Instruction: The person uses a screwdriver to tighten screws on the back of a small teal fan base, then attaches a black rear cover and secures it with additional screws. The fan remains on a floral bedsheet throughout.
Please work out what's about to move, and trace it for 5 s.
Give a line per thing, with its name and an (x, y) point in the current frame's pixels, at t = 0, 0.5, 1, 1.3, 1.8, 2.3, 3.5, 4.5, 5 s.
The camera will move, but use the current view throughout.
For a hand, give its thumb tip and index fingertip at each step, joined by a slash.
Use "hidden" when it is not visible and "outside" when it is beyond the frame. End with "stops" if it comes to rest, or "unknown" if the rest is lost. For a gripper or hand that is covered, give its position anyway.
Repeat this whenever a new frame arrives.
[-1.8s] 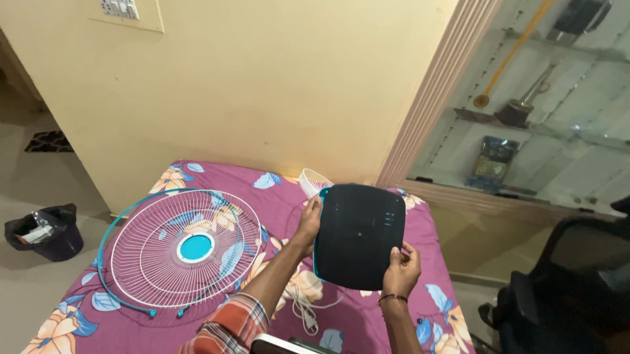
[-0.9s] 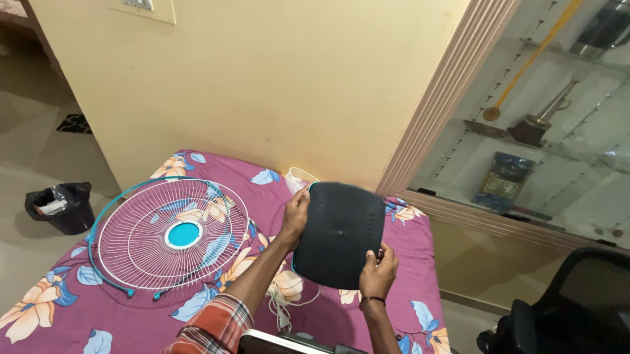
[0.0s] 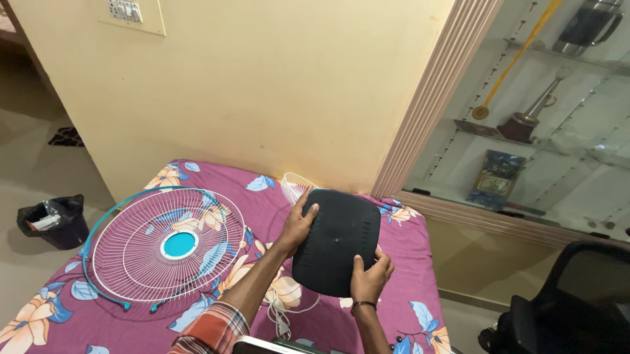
teal and white table fan: (303, 194) (296, 186) (293, 186) (295, 185) (299, 183) (302, 182) (292, 181) (292, 188) (291, 188)
black base cover: (337, 241) (328, 235) (327, 234) (330, 234) (325, 236) (323, 236) (323, 227) (332, 216) (332, 212)
left hand: (317, 207)/(312, 188) (302, 199)/(296, 184) (302, 196)/(296, 182) (307, 199)/(299, 185) (301, 196)/(298, 186) (299, 196)/(296, 188) (309, 195)/(292, 185) (321, 222)/(309, 215) (321, 212)/(305, 208)
right hand: (358, 256)/(377, 251) (357, 254)/(367, 243) (358, 242)/(372, 233) (360, 214)/(378, 196) (357, 217)/(370, 201) (364, 217)/(367, 210) (358, 228)/(358, 228) (353, 231)/(355, 223) (349, 224)/(351, 219)

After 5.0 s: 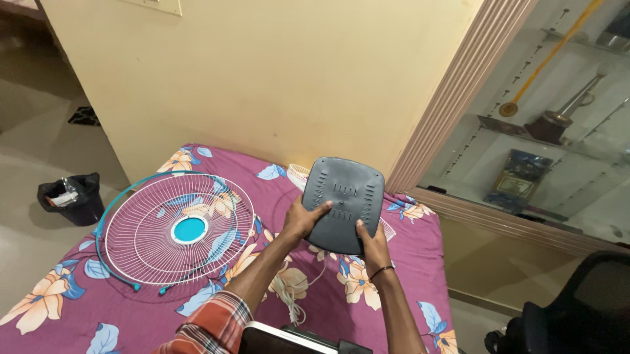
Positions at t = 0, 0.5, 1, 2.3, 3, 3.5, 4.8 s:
teal and white table fan: (301, 179) (303, 177) (307, 180) (343, 254) (344, 261) (341, 262) (334, 259)
black base cover: (342, 206) (342, 207) (346, 217) (325, 326) (319, 335) (312, 331) (301, 338)
left hand: (331, 205)/(314, 200) (331, 205)/(318, 203) (339, 214)/(319, 206) (307, 329)/(299, 300) (303, 333)/(292, 305) (297, 328)/(261, 308) outside/(381, 352)
right hand: (359, 219)/(361, 214) (347, 232)/(356, 222) (350, 245)/(362, 233) (336, 342)/(358, 318) outside/(364, 341) outside outside

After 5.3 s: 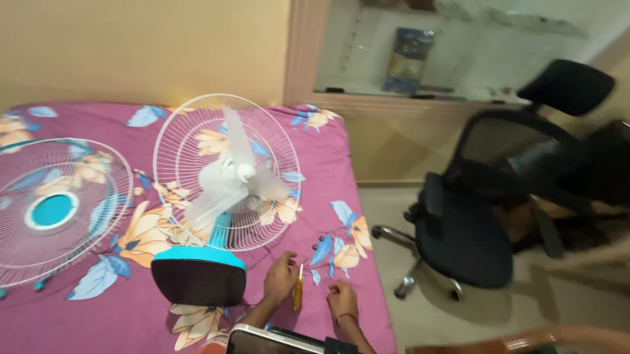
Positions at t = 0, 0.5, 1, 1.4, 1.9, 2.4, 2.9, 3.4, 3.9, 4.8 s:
small black rubber foot: (315, 247) (315, 247) hidden hidden hidden (314, 257) (308, 241) (312, 223) (310, 212) (328, 208)
small metal screw: hidden hidden hidden hidden hidden hidden (332, 244) (316, 219) (312, 214) (328, 210)
left hand: (297, 265)/(294, 254) (302, 255)/(300, 245) (312, 258)/(314, 252) (309, 264)/(314, 257) (310, 265)/(314, 258) (316, 259)/(314, 250) (309, 240)/(307, 235) (309, 224)/(311, 218) (308, 215)/(306, 211) (324, 215)/(327, 207)
right hand: (331, 292)/(331, 286) (333, 291)/(330, 286) (344, 294)/(346, 294) (341, 291)/(345, 294) (341, 293)/(344, 296) (344, 287)/(344, 286) (330, 250)/(330, 246) (321, 219)/(319, 215) (317, 214)/(315, 211) (330, 213)/(334, 206)

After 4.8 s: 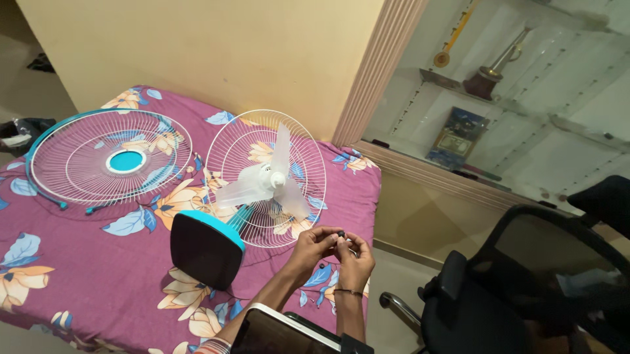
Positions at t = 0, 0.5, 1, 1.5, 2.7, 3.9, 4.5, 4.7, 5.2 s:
teal and white table fan: (256, 194) (256, 194) (256, 194) (256, 194) (256, 194) (265, 196) (270, 177) (275, 163) (270, 136)
black base cover: (206, 252) (206, 252) (206, 252) (206, 252) (206, 252) (208, 251) (220, 224) (236, 210) (256, 183)
small black rubber foot: (341, 234) (348, 236) (348, 233) (354, 232) (309, 222) (277, 249) (292, 221) (298, 204) (307, 183)
small metal screw: (341, 236) (344, 235) (347, 233) (351, 232) (308, 219) (277, 247) (292, 219) (298, 202) (306, 181)
left hand: (335, 236)/(341, 231) (344, 236)/(350, 234) (343, 233)/(348, 230) (346, 221)/(351, 218) (284, 205)/(284, 201) (207, 242)/(217, 227) (227, 201)/(231, 195) (242, 187)/(240, 187) (259, 155)/(248, 130)
right hand: (341, 239)/(347, 235) (348, 239)/(352, 234) (349, 234)/(350, 231) (348, 233)/(352, 228) (309, 225)/(307, 223) (276, 251)/(278, 251) (289, 223)/(292, 218) (296, 208)/(299, 203) (306, 186)/(308, 183)

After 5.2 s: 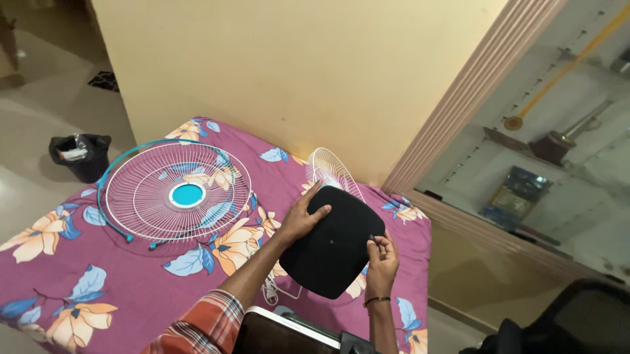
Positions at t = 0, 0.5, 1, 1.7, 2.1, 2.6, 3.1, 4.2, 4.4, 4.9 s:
teal and white table fan: (333, 183) (330, 175) (329, 181) (321, 182) (322, 183) (323, 183) (321, 178) (333, 179) (333, 183) (335, 186)
black base cover: (332, 241) (332, 236) (327, 238) (320, 237) (321, 238) (322, 236) (317, 234) (324, 227) (327, 231) (327, 237)
small black rubber foot: (371, 238) (365, 228) (334, 197) (331, 198) hidden hidden hidden hidden hidden hidden
small metal screw: (371, 236) (365, 226) (333, 195) hidden hidden hidden hidden hidden hidden hidden
left hand: (330, 208)/(319, 179) (328, 201)/(316, 181) (330, 208)/(326, 190) (326, 211)/(327, 195) (330, 214)/(328, 197) (331, 212)/(329, 195) (326, 202)/(337, 185) (326, 187)/(330, 175) (327, 190)/(332, 177) (326, 192)/(330, 179)
right hand: (371, 242)/(373, 239) (364, 233)/(367, 231) (335, 201)/(338, 197) (331, 199)/(335, 197) (333, 200)/(336, 203) (335, 201)/(347, 193) (331, 198)/(343, 196) (371, 335)/(369, 328) outside outside

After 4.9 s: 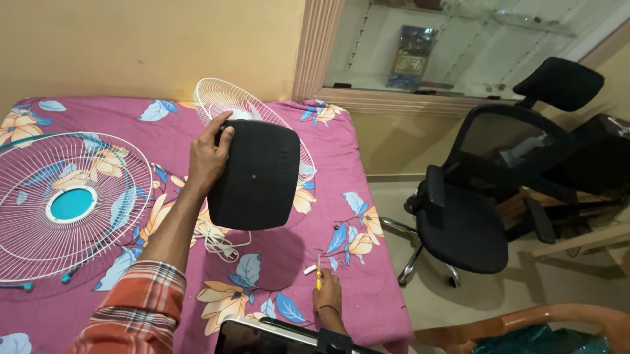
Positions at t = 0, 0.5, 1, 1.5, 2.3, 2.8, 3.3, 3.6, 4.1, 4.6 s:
teal and white table fan: (239, 116) (233, 117) (220, 113) (214, 110) stops
yellow screwdriver: (319, 275) (331, 252) (302, 166) (248, 146) (245, 144) (243, 144) (236, 143) (233, 139) (232, 135) (238, 143)
right hand: (320, 289)/(320, 273) (327, 257)/(333, 254) (316, 174)/(309, 170) (256, 155)/(260, 143) (250, 151)/(253, 141) (249, 152)/(250, 139) (243, 152)/(244, 139) (237, 144)/(243, 138) (236, 132)/(245, 138) (246, 147)/(249, 141)

